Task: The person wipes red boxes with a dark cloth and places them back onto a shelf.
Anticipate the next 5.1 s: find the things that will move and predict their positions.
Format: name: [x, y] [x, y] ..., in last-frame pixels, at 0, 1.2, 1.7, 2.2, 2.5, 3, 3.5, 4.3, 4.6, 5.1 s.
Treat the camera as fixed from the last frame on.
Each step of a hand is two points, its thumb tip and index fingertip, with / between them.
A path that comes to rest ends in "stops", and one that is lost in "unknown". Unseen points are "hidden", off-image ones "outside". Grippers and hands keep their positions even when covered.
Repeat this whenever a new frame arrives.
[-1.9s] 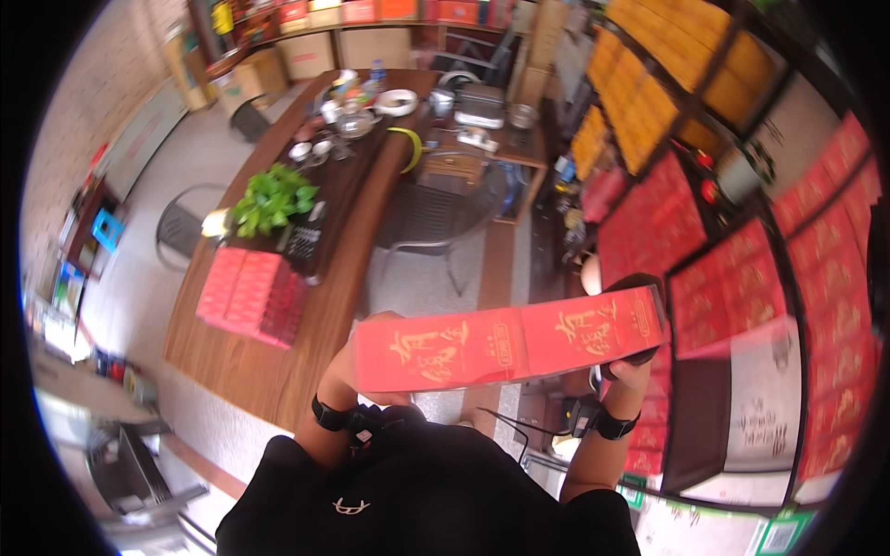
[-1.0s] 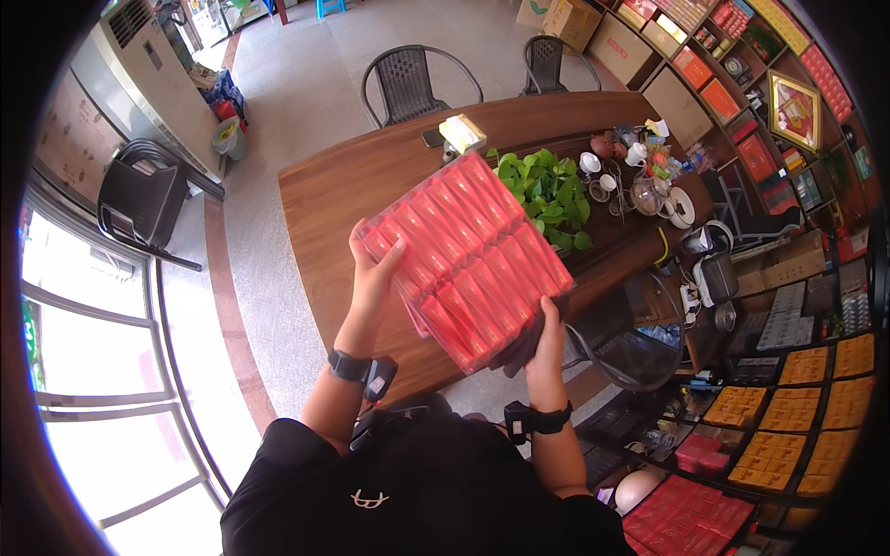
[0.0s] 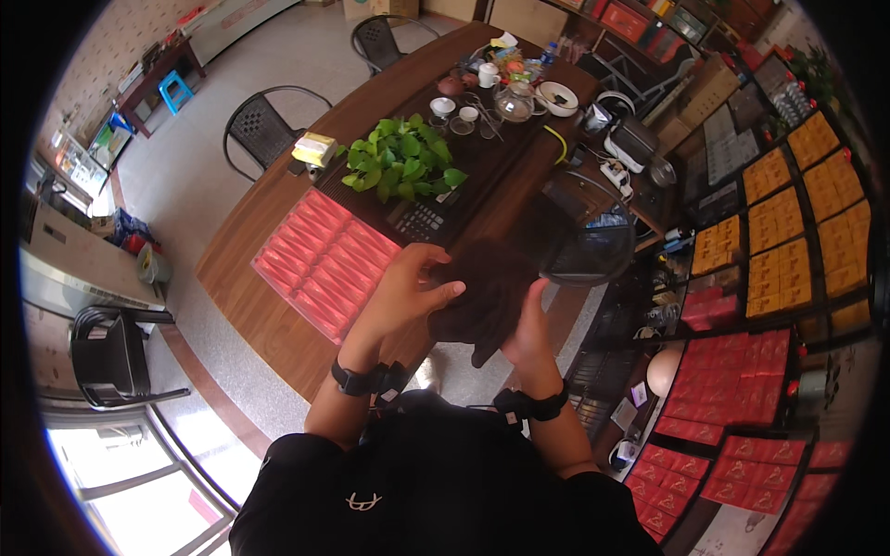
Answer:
red tea box in clear plastic: [747, 492] [747, 492] [747, 492] [747, 492] [747, 492] [747, 492] [747, 492] [770, 473] [758, 484] [759, 481]
dark brown cloth: [484, 296] [703, 490] [711, 493] [734, 483] [724, 487] [718, 487] [719, 487] [729, 484] [709, 483] [722, 506]
left hand: [451, 279]/[444, 264] [703, 454]/[685, 458] [718, 466]/[722, 459] [773, 447]/[778, 439] [743, 448]/[755, 443] [747, 447]/[746, 441] [729, 485]/[727, 476] [745, 474]/[768, 464] [737, 487]/[770, 453] [717, 468]/[747, 447]
right hand: [548, 277]/[489, 260] [706, 505]/[710, 488] [711, 527]/[718, 506] [719, 528]/[719, 527] [713, 530]/[717, 530] [709, 531]/[706, 536] [731, 505]/[734, 489] [731, 479]/[733, 469] [719, 486]/[722, 477] [711, 509]/[719, 501]

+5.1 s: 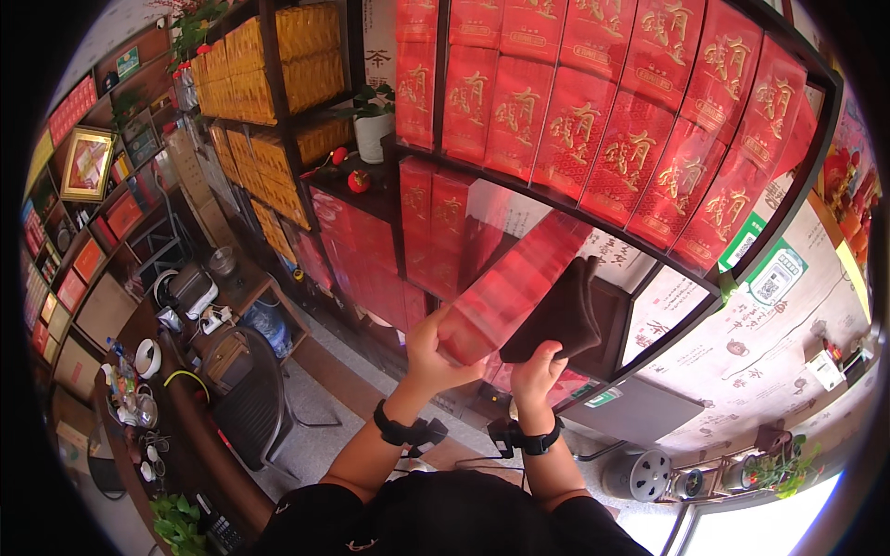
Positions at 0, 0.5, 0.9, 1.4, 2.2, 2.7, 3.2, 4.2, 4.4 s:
red tea box in clear plastic: [512, 289] [533, 267] [541, 256] [469, 342] [339, 474] [318, 503] [212, 494] outside outside
dark brown cloth: [559, 314] [476, 321] [504, 293] [565, 280] [376, 383] [340, 416] [236, 518] [183, 486] [196, 482]
left hand: [482, 352]/[462, 300] [440, 350]/[431, 305] [464, 362]/[439, 310] [454, 379]/[427, 330] [382, 487]/[323, 450] [361, 502]/[307, 488] [241, 546]/[231, 528] outside outside
right hand: [554, 343]/[551, 317] [465, 363]/[453, 330] [468, 356]/[468, 313] [517, 321]/[534, 282] [385, 425]/[373, 396] [341, 460]/[319, 449] outside/[239, 536] [191, 513]/[183, 492] [171, 486]/[175, 488]

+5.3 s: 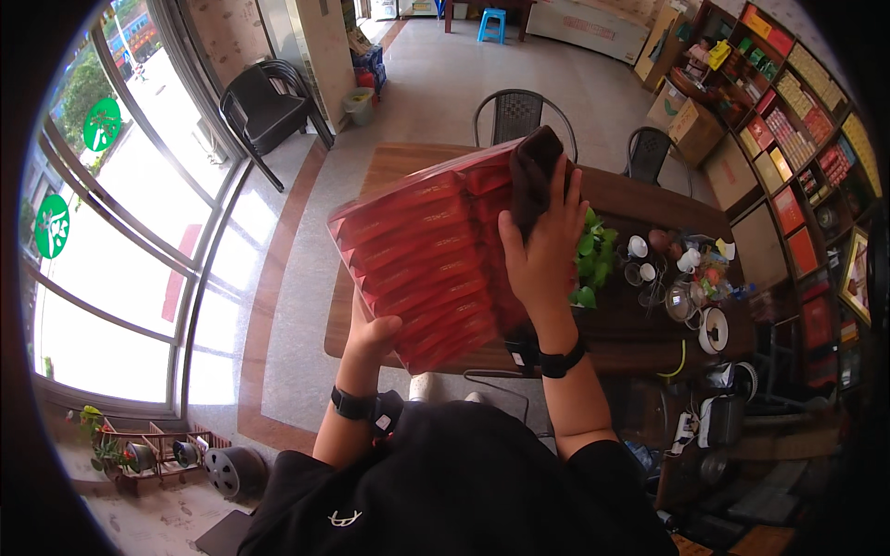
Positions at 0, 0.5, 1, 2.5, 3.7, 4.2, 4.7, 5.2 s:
red tea box in clear plastic: [438, 257] [481, 270] [478, 270] [455, 226] [465, 233] [464, 259] [463, 273] [492, 253]
dark brown cloth: [535, 178] [584, 195] [505, 223] [540, 209] [516, 318] [541, 272] [535, 233] [446, 271]
right hand: [498, 219]/[529, 163] [551, 216]/[588, 177] [496, 244]/[505, 204] [513, 237]/[544, 198] [563, 262]/[525, 247] [562, 250]/[538, 253] [517, 246]/[538, 225] [430, 299]/[438, 268]

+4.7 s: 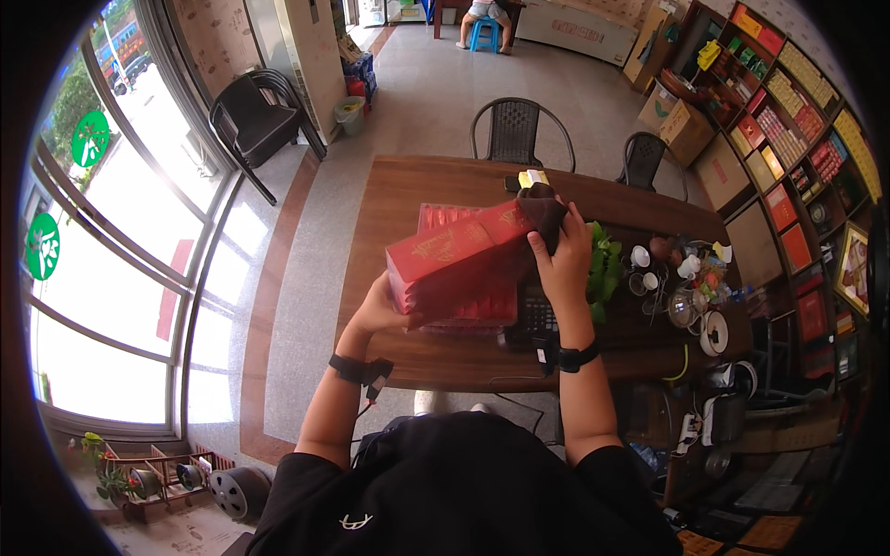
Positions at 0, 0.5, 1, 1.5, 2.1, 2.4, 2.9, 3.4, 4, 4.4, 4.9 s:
red tea box in clear plastic: [466, 261] [497, 240] [493, 250] [475, 270] [458, 270] [448, 278] [443, 275] [424, 251] [424, 207] [472, 228] [434, 235]
dark brown cloth: [544, 218] [448, 258] [415, 283] [570, 262] [461, 305] [486, 282] [451, 263] [419, 241] [421, 226] [394, 221] [519, 202]
left hand: [419, 319]/[417, 267] [419, 301]/[401, 259] [419, 295]/[404, 259] [420, 300]/[407, 236] [405, 307]/[424, 301] [398, 313]/[413, 305] [391, 303]/[408, 300] [392, 284]/[400, 282] [383, 260]/[381, 235] [396, 278]/[391, 240] [405, 265]/[388, 222]
right hand: [524, 232]/[546, 210] [430, 288]/[439, 254] [398, 329]/[392, 281] [594, 247]/[585, 246] [431, 335]/[440, 302] [460, 308]/[469, 275] [424, 285]/[425, 256] [396, 258]/[394, 234] [381, 254]/[388, 216] [356, 249]/[351, 219] [486, 221]/[494, 199]

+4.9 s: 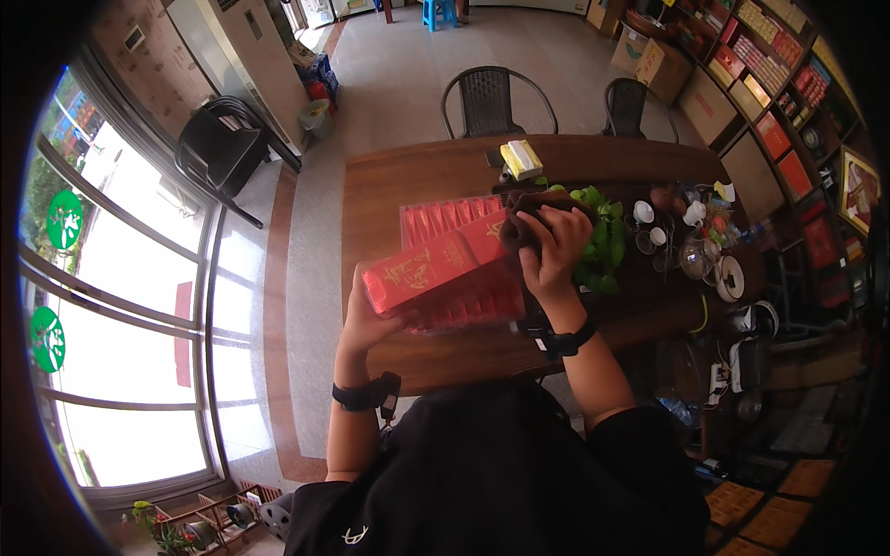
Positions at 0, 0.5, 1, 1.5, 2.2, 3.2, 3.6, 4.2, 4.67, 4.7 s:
red tea box in clear plastic: [445, 271] [459, 267] [449, 259] [460, 264] [461, 250] [442, 237] [453, 208] [435, 209] [427, 237] [427, 241]
dark brown cloth: [540, 220] [529, 219] [548, 208] [552, 195] [446, 273] [545, 189] [539, 242] [483, 236] [561, 171] [554, 173]
left hand: [419, 314]/[388, 267] [429, 309]/[394, 264] [399, 301]/[369, 262] [413, 304]/[382, 262] [402, 291]/[377, 265] [357, 287]/[368, 263] [329, 305]/[374, 260] [385, 270]/[398, 242] [362, 286]/[391, 254] [368, 286]/[395, 255]
right hand: [504, 250]/[509, 221] [495, 248]/[495, 214] [557, 210]/[542, 215] [544, 203]/[544, 190] [418, 316]/[414, 272] [522, 197]/[553, 171] [507, 246]/[512, 227] [462, 283]/[441, 242] [533, 224]/[527, 181] [545, 219]/[529, 180]

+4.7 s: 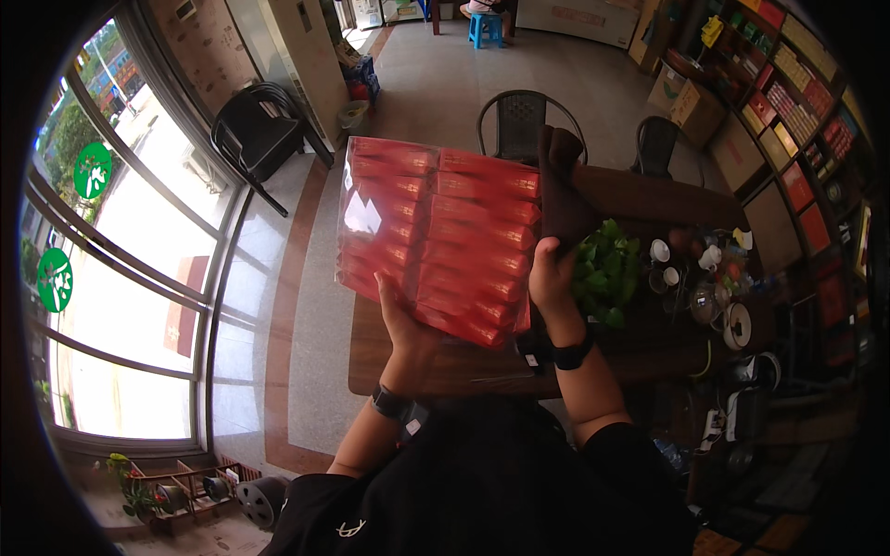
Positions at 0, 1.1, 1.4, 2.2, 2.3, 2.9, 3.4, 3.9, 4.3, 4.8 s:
red tea box in clear plastic: [438, 239] [427, 220] [444, 218] [462, 290] [467, 288] [459, 281] [504, 248] [466, 234] [467, 268] [470, 282]
dark brown cloth: [563, 190] [497, 274] [495, 251] [499, 250] [520, 235] [549, 232] [630, 218] [543, 314] [535, 246] [519, 239]
left hand: [376, 272]/[407, 249] [383, 268]/[407, 246] [414, 277]/[399, 260] [480, 323]/[440, 287] [471, 329]/[433, 291] [450, 332]/[417, 276] [381, 257]/[343, 223] [423, 258]/[411, 236] [425, 276]/[414, 247] [438, 292]/[424, 255]
right hand: [548, 231]/[540, 195] [479, 310]/[486, 267] [463, 290]/[463, 243] [468, 297]/[473, 237] [488, 278]/[494, 219] [488, 289]/[498, 210] [576, 256]/[599, 202] [589, 268]/[542, 251] [530, 262]/[532, 236] [478, 297]/[479, 246]

